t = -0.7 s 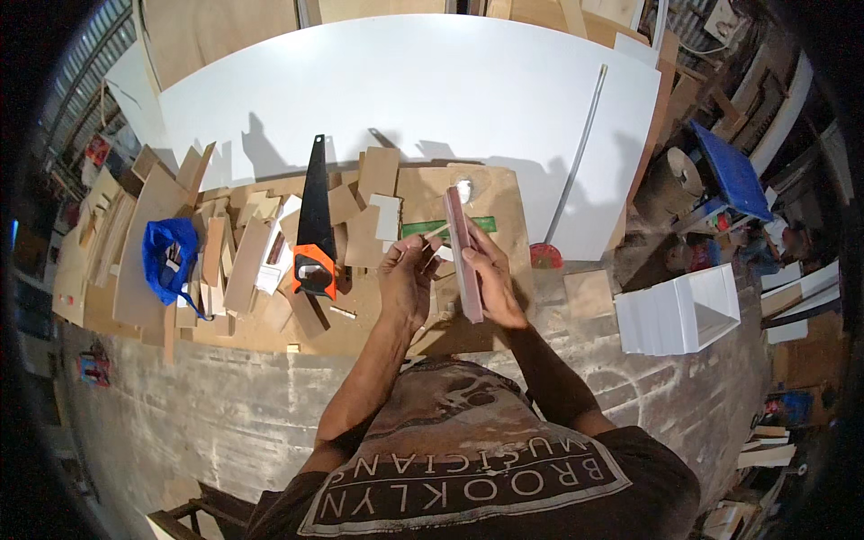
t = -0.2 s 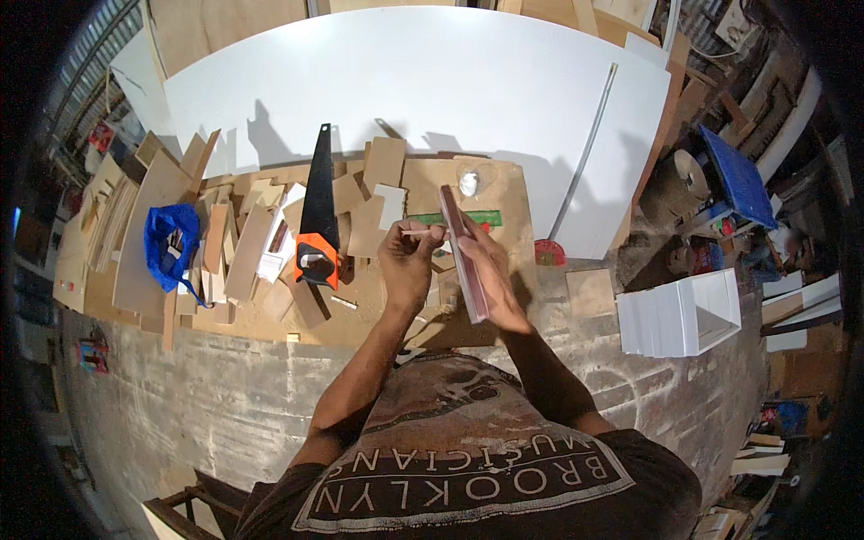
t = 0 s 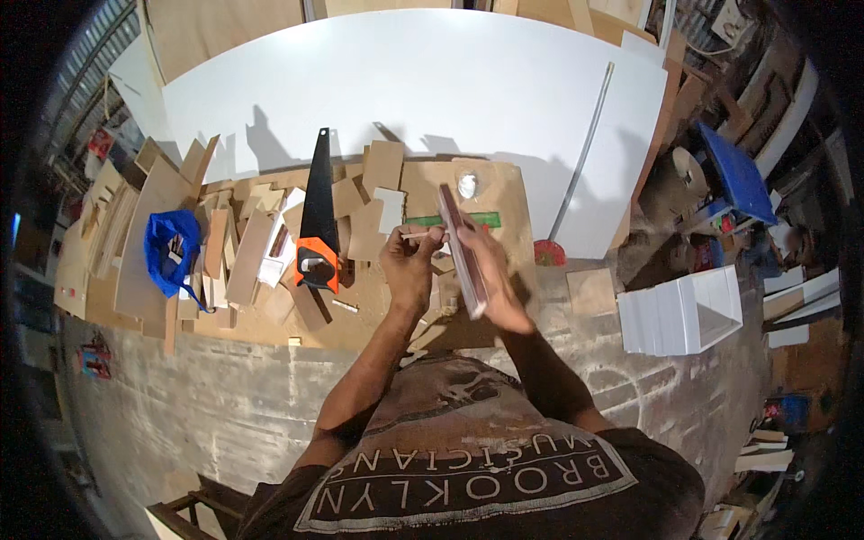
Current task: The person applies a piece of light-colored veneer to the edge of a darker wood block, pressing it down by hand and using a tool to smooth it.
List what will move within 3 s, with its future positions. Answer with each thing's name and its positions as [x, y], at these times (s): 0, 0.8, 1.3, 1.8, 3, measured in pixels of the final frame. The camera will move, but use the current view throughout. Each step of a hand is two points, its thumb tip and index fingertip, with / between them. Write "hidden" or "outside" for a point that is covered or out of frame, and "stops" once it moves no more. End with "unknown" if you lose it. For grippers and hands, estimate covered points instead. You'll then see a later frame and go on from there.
long reddish-brown sanding block: [462, 251] [459, 221] [451, 229] [466, 205] [476, 294]
small light-colored wood strip: [423, 235] [436, 236] [444, 237] [454, 247] [420, 292]
left hand: [439, 232]/[431, 231] [448, 242]/[453, 239] [441, 241]/[447, 241] [445, 246]/[452, 243] [424, 295]/[424, 284]
right hand: [463, 233]/[454, 220] [464, 213]/[466, 188] [451, 228]/[456, 193] [459, 205]/[473, 167] [475, 300]/[476, 265]

